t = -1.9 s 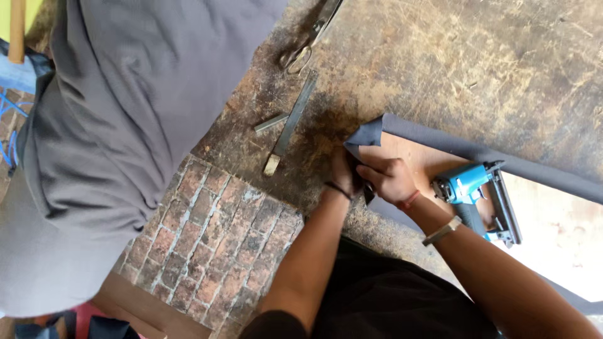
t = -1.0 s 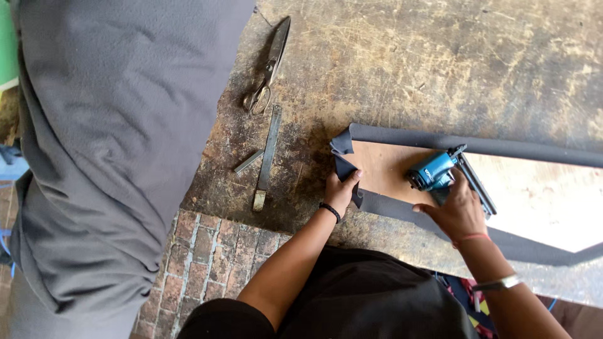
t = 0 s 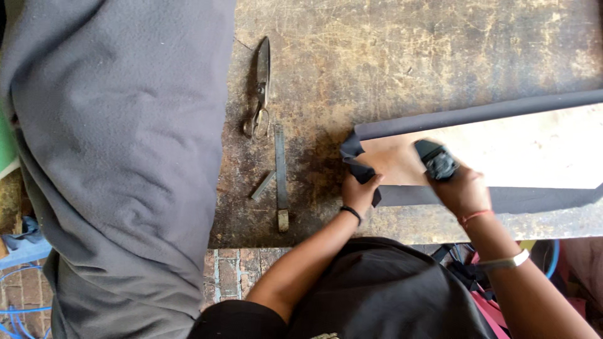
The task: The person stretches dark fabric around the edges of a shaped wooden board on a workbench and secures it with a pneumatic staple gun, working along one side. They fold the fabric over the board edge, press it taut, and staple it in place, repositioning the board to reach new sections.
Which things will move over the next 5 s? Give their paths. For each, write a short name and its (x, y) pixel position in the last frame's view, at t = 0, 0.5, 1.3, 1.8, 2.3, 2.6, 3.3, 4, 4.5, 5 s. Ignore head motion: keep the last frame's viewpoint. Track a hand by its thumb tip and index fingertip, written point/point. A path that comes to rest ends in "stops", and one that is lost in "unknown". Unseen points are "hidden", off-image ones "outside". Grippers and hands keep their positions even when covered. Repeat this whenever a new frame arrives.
wooden board wrapped in dark fabric: (528, 151) (547, 146) (530, 140) (544, 142) (528, 148) (515, 149) (539, 145) (533, 143) (529, 152) (527, 151)
blue pneumatic staple gun: (438, 163) (481, 155) (481, 155) (473, 159) (384, 164) (379, 163) (464, 159) (464, 159) (457, 160) (385, 168)
left hand: (382, 175)/(367, 171) (353, 140)/(353, 147) (347, 142)/(343, 156) (354, 155)/(358, 147) (355, 153)/(358, 149) (354, 153)/(358, 152) (352, 166)/(349, 173) (346, 156)/(347, 149) (353, 159)/(346, 156) (357, 156)/(352, 156)
right hand: (425, 176)/(442, 170) (419, 162)/(422, 140) (360, 156)/(362, 149) (452, 190)/(486, 156) (381, 183)/(388, 188) (378, 182)/(385, 187) (354, 185)/(357, 159) (354, 155)/(354, 154) (432, 177)/(465, 152) (385, 183)/(405, 180)

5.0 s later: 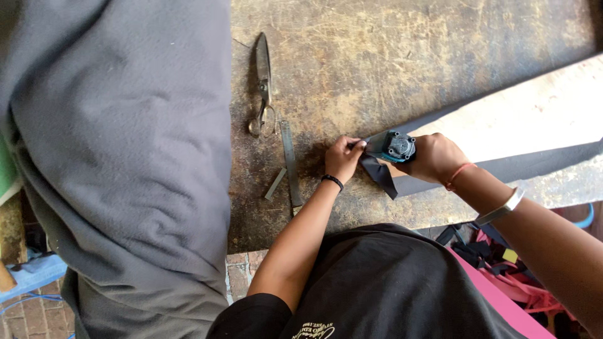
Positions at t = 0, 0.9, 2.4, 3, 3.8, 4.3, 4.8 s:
wooden board wrapped in dark fabric: (532, 118) (528, 118) (468, 132) (500, 124) (473, 125) (487, 119) (487, 123)
blue pneumatic staple gun: (396, 149) (397, 157) (543, 197) outside outside outside outside
left hand: (363, 142)/(358, 142) (364, 140)/(360, 141) (294, 158)/(284, 151) (539, 146)/(526, 109) (518, 153)/(503, 108) (536, 151)/(509, 101) (526, 151)/(512, 104)
right hand: (396, 164)/(415, 160) (409, 167)/(417, 160) (533, 199)/(536, 201) outside (506, 165)/(503, 172) (518, 163)/(509, 171) (600, 168)/outside

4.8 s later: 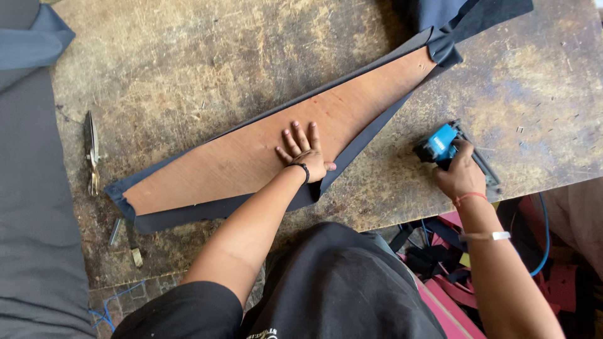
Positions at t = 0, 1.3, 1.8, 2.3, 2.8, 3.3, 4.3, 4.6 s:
wooden board wrapped in dark fabric: (283, 146) (282, 144) (288, 144) (287, 148) (294, 145) (286, 148) (272, 151) (269, 151)
blue pneumatic staple gun: (452, 153) (420, 178) (420, 178) (420, 178) (420, 178) (420, 178) (333, 198) (328, 193)
left hand: (334, 167)/(311, 122) (333, 175)/(311, 122) (328, 182)/(314, 125) (328, 186)/(314, 127) (316, 187)/(316, 129) (323, 185)/(318, 129) (327, 167)/(320, 124) (328, 165)/(321, 124)
right hand: (436, 170)/(460, 143) (330, 190)/(329, 197) (318, 185)/(318, 191) (327, 187)/(324, 201) (320, 179)/(316, 192) (322, 171)/(316, 177) (341, 209)/(355, 211) (340, 205)/(357, 213)

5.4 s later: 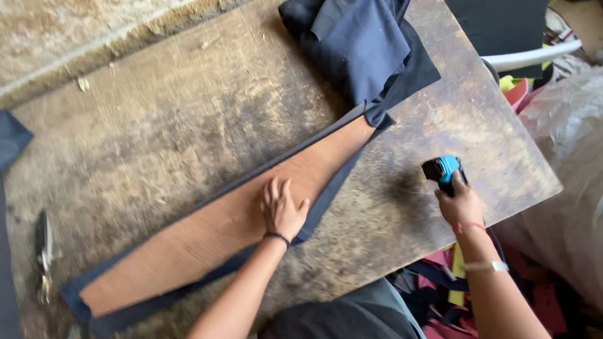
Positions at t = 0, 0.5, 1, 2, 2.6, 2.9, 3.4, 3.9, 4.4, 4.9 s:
wooden board wrapped in dark fabric: (245, 217) (258, 212) (266, 199) (259, 205) (225, 201) (209, 225) (209, 225) (209, 225) (209, 225) (244, 216)
blue pneumatic staple gun: (446, 175) (466, 165) stops
large metal scissors: (44, 259) (44, 259) (44, 259) (44, 259) (44, 259) (44, 259) (44, 259) (81, 255) (272, 325) (445, 271)
left hand: (307, 200)/(288, 177) (371, 150)/(356, 137) (388, 208)/(380, 194) (393, 218)/(384, 193) (262, 235)/(253, 229) (196, 285)/(186, 281) (88, 261)/(62, 257) (109, 262)/(99, 258) (295, 338)/(298, 328) (394, 227)/(392, 211)
right hand: (436, 191)/(453, 167) (431, 189)/(432, 176) (400, 232)/(396, 217) (403, 218)/(396, 220) (322, 156)/(323, 158) (244, 218)/(244, 219) (225, 270)/(228, 270) (261, 300)/(265, 296) outside (429, 300)/(437, 312)

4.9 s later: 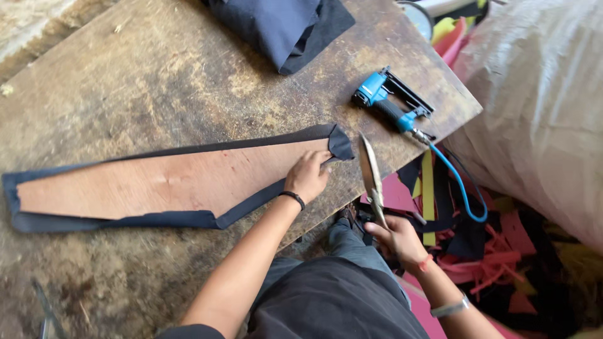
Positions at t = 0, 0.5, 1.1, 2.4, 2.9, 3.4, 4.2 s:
large metal scissors: (375, 196) (370, 204) (365, 196) (371, 209) (394, 219) (366, 195) (357, 196)
left hand: (329, 168)/(327, 154) (336, 161)/(335, 168) (332, 160)/(332, 161) (334, 173)/(336, 177) (332, 191)/(333, 195) (333, 199)/(333, 202) (325, 215)/(320, 216)
right hand: (368, 227)/(377, 237) (377, 228)/(380, 243) (369, 220)/(368, 235) (375, 233)/(389, 247) (413, 235)/(424, 247) (391, 192)/(400, 212) (375, 216)/(388, 220)

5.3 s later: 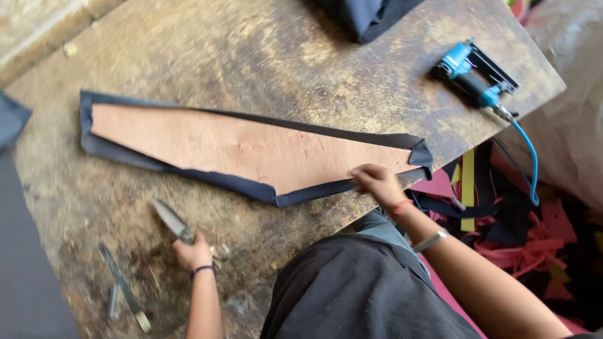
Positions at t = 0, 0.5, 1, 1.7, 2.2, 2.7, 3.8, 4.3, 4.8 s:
wooden board wrapped in dark fabric: (254, 151) (253, 159) (256, 156) (250, 156) (253, 156) (251, 158) (246, 156) (243, 154) (243, 146)
blue pneumatic staple gun: (474, 75) (474, 75) (474, 75) (474, 75) (474, 75) (474, 75) (449, 178) (470, 159) (460, 78)
left hand: (200, 228)/(182, 236) (353, 165)/(351, 160) (419, 173)/(408, 159) (413, 174)/(406, 160) (416, 176)/(409, 159) (408, 174)/(407, 163) (415, 159)/(406, 156) (413, 155)/(404, 154) (346, 155)/(334, 138)
right hand: (355, 172)/(350, 173) (428, 183)/(415, 184) (405, 184)/(403, 195) (407, 186)/(400, 190) (406, 186)/(404, 200) (404, 168)/(403, 180) (438, 203)/(440, 207) (452, 181)/(456, 185) (437, 97)/(444, 76)

